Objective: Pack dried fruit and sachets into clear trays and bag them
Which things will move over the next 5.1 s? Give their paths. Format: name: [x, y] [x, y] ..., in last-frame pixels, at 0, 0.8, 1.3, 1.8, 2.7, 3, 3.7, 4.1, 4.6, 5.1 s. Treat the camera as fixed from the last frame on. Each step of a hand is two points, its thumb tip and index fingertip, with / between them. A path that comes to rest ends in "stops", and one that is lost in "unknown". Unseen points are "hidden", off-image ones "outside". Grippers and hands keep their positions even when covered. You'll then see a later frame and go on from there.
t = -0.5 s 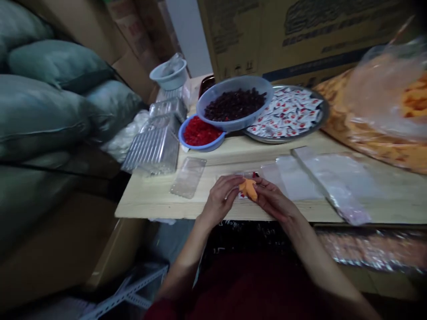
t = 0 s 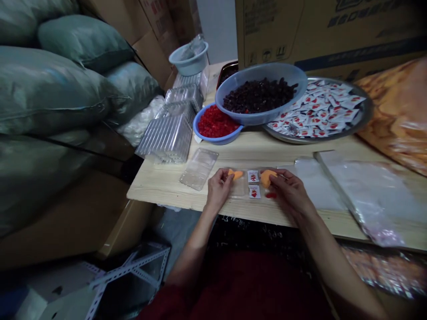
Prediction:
clear compartment tray with sachets: [254, 184] [254, 184] [254, 184] [245, 185] [251, 185] [251, 185] [251, 185] [251, 185] [251, 185] [248, 180]
clear plastic tray lid: [199, 169] [199, 169] [199, 169] [199, 169] [199, 165] [198, 165] [197, 164] [245, 182] [253, 183] [248, 178]
orange dried mango slices: [267, 178] [232, 182] [233, 184] [233, 185] [233, 185] [233, 185] [233, 185] [233, 185] [233, 185] [232, 179]
left hand: [233, 175]/[232, 175] [231, 186]/[229, 177] [229, 186]/[230, 185] [224, 180]/[229, 171] [210, 170]/[209, 174] [207, 168]/[209, 171] [200, 167]/[201, 169] [250, 230]/[250, 229] [228, 185]/[223, 176] [223, 173]/[223, 165]
right hand: [270, 177]/[272, 172] [229, 188]/[229, 178] [240, 183]/[230, 180] [242, 173]/[237, 168] [273, 191]/[267, 186] [272, 195]/[267, 189] [264, 203]/[260, 197] [249, 199]/[241, 193] [277, 190]/[284, 177] [268, 182]/[272, 171]

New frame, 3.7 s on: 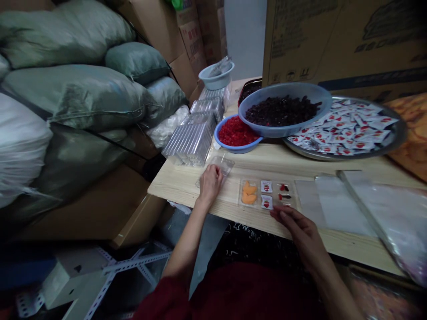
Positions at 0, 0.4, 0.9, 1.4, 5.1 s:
clear plastic tray lid: [217, 169] [266, 189] [271, 194] [265, 189] [267, 197]
left hand: [220, 172]/[220, 173] [269, 234]/[269, 234] [245, 192]/[240, 183] [240, 181]/[240, 173] [255, 201]/[254, 193]
right hand: [282, 213]/[277, 208] [268, 206]/[258, 201] [296, 203]/[304, 192] [286, 195]/[291, 184] [316, 209]/[307, 206]

